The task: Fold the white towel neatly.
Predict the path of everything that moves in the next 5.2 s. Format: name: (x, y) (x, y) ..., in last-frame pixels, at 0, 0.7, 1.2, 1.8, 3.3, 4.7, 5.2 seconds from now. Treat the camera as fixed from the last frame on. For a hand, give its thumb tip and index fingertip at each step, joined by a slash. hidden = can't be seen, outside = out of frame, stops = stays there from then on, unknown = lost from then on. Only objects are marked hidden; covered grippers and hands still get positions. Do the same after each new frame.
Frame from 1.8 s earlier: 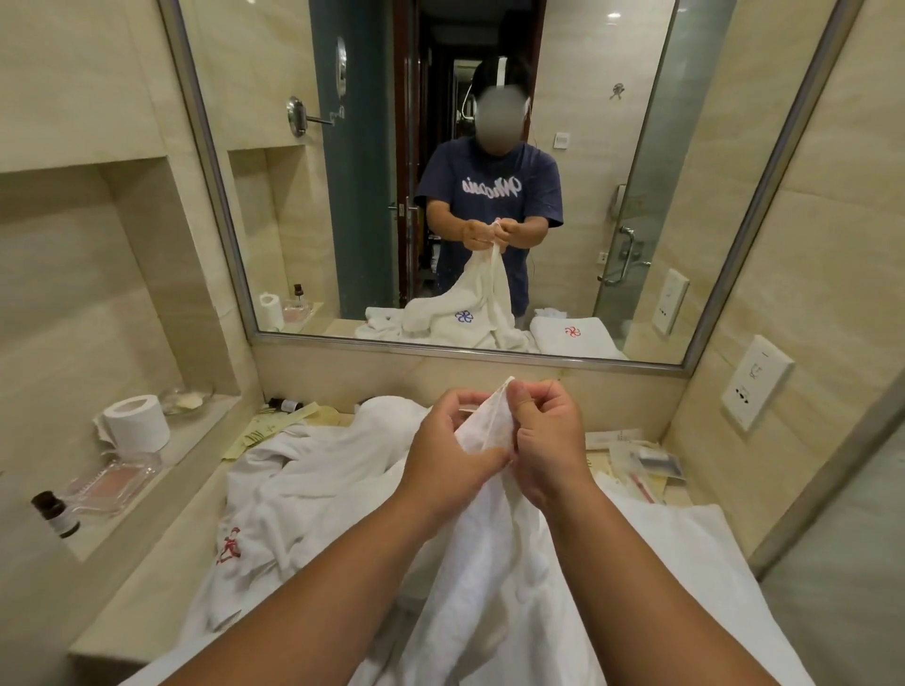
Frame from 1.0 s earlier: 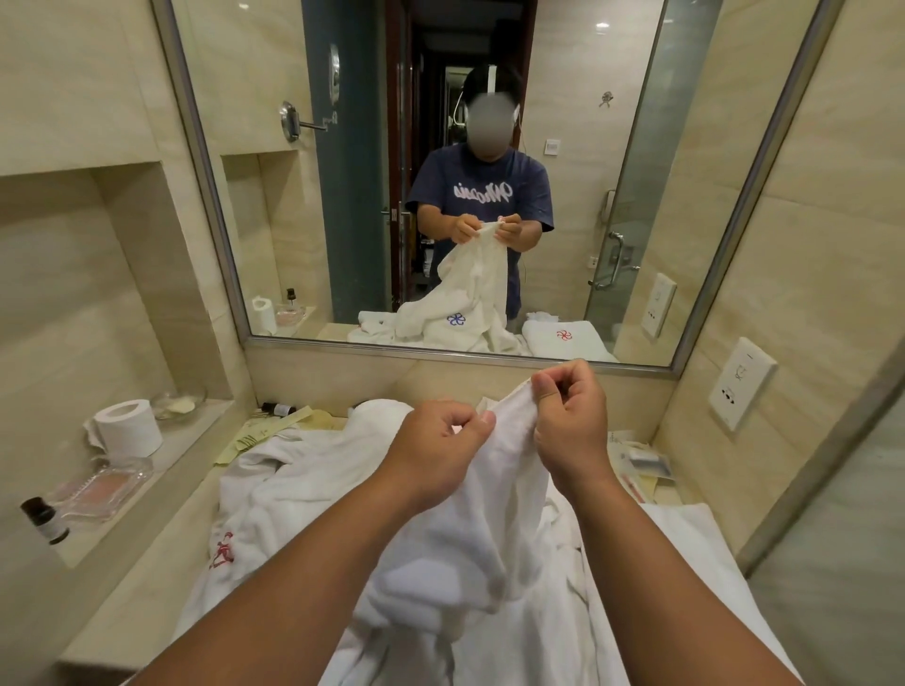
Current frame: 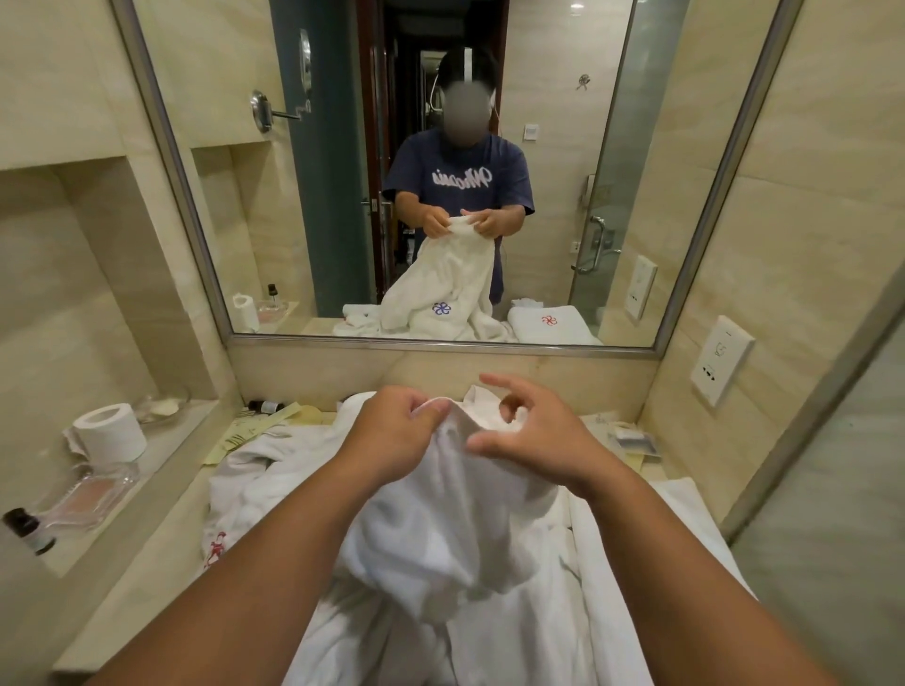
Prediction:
white towel with blue flower logo: (450, 516) (473, 501) (471, 499) (447, 538) (454, 467) stops
left hand: (444, 397)/(415, 429) (410, 475)/(376, 464) (439, 400)/(372, 429) (474, 444)/(421, 441) (361, 362)/(339, 365) (330, 328)/(315, 331) (325, 332)/(314, 333)
right hand: (464, 438)/(478, 377) (590, 369)/(582, 395) (538, 379)/(554, 384) (446, 471)/(424, 440) (557, 374)/(562, 372) (541, 391)/(565, 398) (552, 381)/(554, 384)

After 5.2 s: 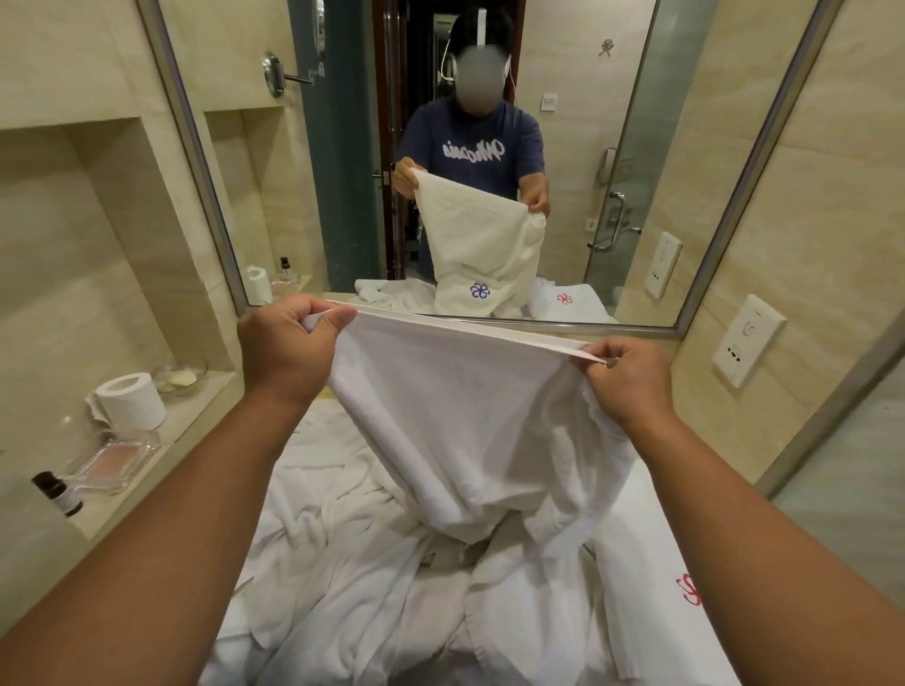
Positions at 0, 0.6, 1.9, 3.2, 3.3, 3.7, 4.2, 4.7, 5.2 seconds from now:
white towel with blue flower logo: (478, 438) (510, 475) (465, 465) (463, 461) (462, 457) (460, 454) (444, 463) (435, 466) (432, 441)
left hand: (350, 300)/(338, 301) (335, 319)/(313, 333) (393, 322)/(406, 308) (377, 346)/(360, 339) (373, 343)/(353, 339) (366, 345)/(343, 328) (348, 342)/(332, 351) (382, 306)/(376, 317) (419, 292)/(406, 305)
right hand: (577, 356)/(580, 359) (619, 378)/(607, 365) (562, 438)/(565, 382) (601, 382)/(612, 360) (596, 402)/(602, 352) (616, 357)/(620, 358) (585, 444)/(580, 368) (528, 469)/(542, 464) (448, 504)/(450, 471)

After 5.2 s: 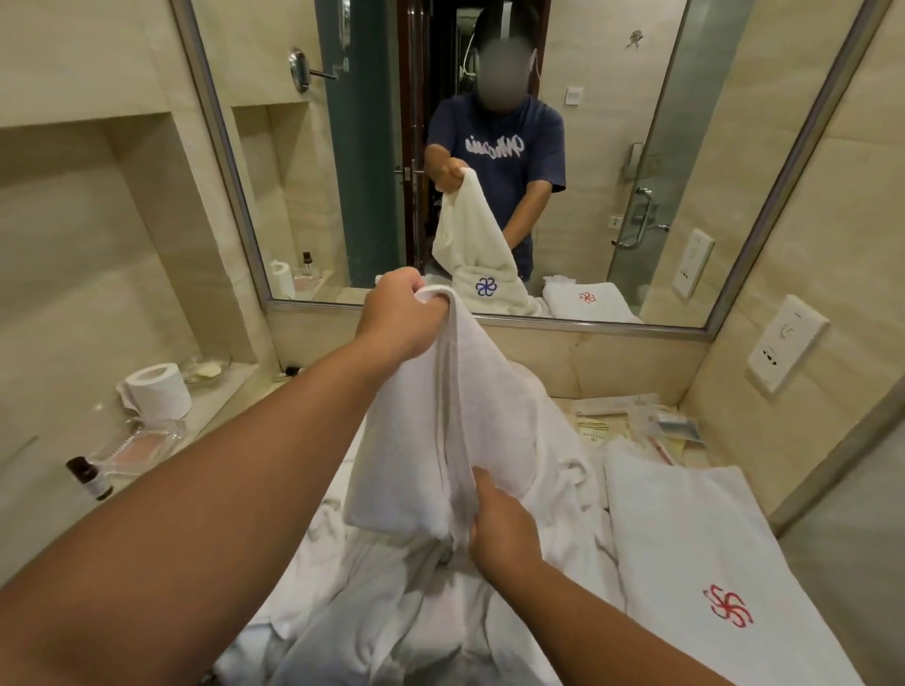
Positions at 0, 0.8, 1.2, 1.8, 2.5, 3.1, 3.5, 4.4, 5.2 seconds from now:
white towel with blue flower logo: (452, 438) (451, 423) (441, 419) (453, 442) (482, 441) (488, 423) (497, 430) (485, 492) (497, 493)
left hand: (442, 288)/(429, 301) (443, 269)/(429, 280) (423, 271)/(408, 281) (368, 294)/(346, 306) (400, 311)/(364, 340) (350, 339)/(333, 361) (387, 306)/(402, 338) (466, 392)/(462, 374) (500, 409)/(497, 404)
right hand: (467, 503)/(470, 470) (444, 527)/(464, 509) (483, 498)/(483, 509) (624, 446)/(641, 453) (628, 378)/(651, 390) (704, 331)/(691, 327) (623, 328)/(607, 341) (504, 418)/(487, 396) (530, 378)/(539, 425)

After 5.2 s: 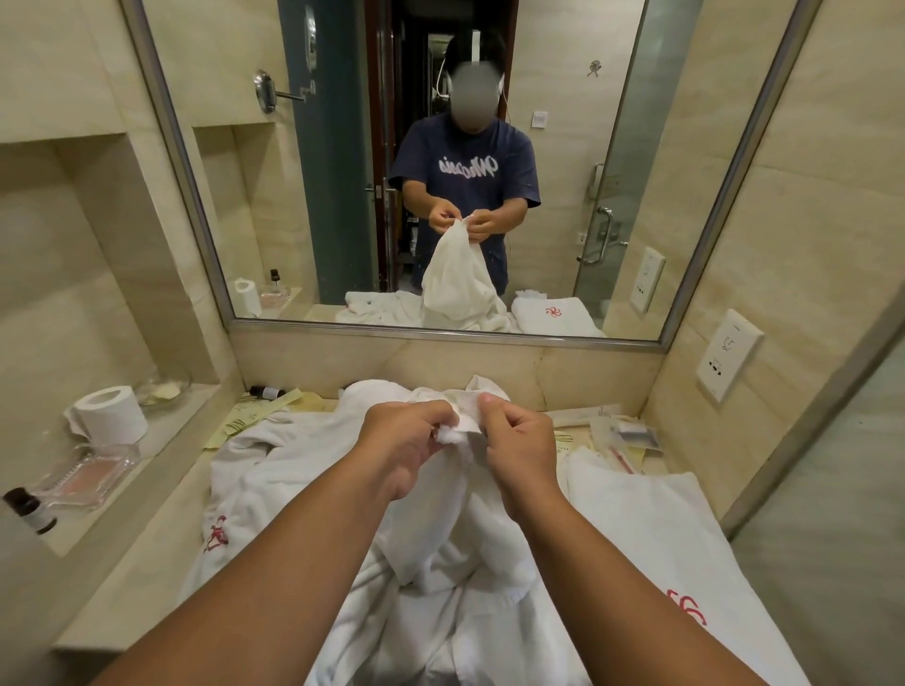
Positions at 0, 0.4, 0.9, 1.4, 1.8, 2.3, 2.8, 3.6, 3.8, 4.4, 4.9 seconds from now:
white towel with blue flower logo: (452, 509) (451, 511) (449, 515) (464, 473) (503, 440) (541, 463) outside hidden hidden hidden hidden
left hand: (456, 425)/(454, 420) (450, 414)/(455, 408) (463, 411)/(470, 407) (444, 420)/(452, 399) (435, 434)/(439, 393) (395, 299)/(398, 326) unknown
right hand: (484, 394)/(492, 440) (456, 413)/(442, 406) (439, 425)/(444, 410) (503, 356)/(487, 374) (585, 288)/(549, 300) (705, 272)/(672, 277) outside unknown

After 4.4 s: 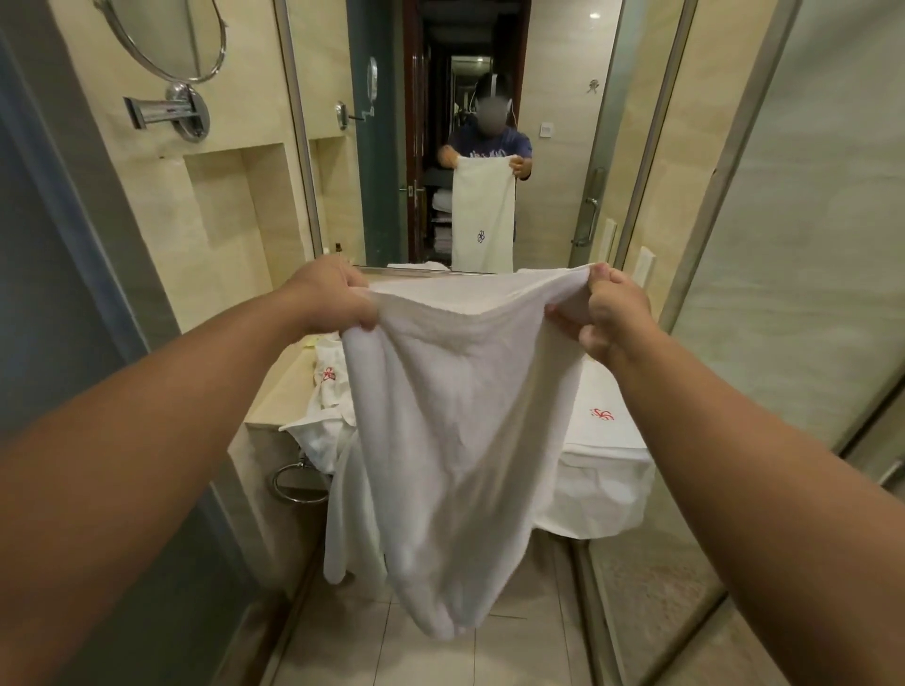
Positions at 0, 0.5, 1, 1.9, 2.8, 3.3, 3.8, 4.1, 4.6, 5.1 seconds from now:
white towel with blue flower logo: (460, 438) (512, 460) (531, 436) (495, 447) (487, 434) (454, 386) (477, 319) (478, 314) (461, 346) (461, 369)
left hand: (368, 318)/(359, 317) (421, 390)/(405, 389) (475, 414)/(442, 401) (386, 268)/(386, 276) (369, 253)/(385, 259) (376, 264)/(378, 244) (433, 195)/(424, 188) (437, 209)/(433, 210) (425, 268)/(429, 271) (427, 326)/(421, 316)
right hand: (593, 265)/(575, 268) (597, 272)/(588, 271) (617, 270)/(608, 273) (620, 267)/(613, 263) (616, 245)/(591, 260) (555, 285)/(550, 251) (548, 214)/(548, 214) (527, 219)/(536, 230) (506, 281)/(504, 283) (500, 337)/(495, 337)

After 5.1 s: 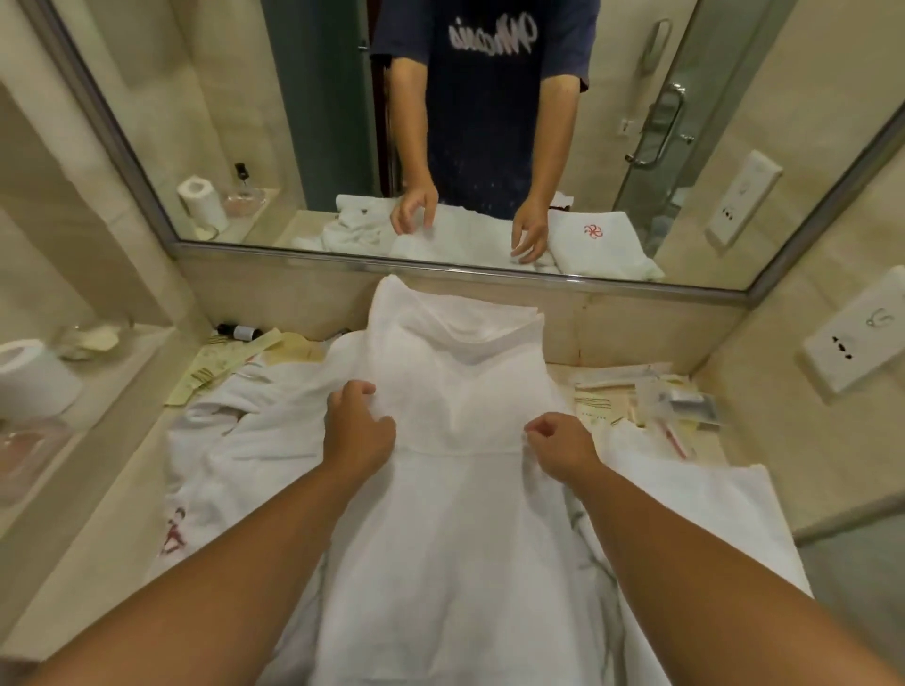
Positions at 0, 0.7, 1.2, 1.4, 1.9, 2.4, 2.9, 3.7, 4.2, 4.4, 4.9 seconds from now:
white towel with blue flower logo: (455, 509) (463, 562) (461, 624) outside outside outside outside outside outside outside outside
left hand: (386, 418)/(373, 391) outside outside outside outside outside outside outside outside outside outside
right hand: (535, 436)/(524, 434) outside outside outside outside outside outside outside outside outside outside

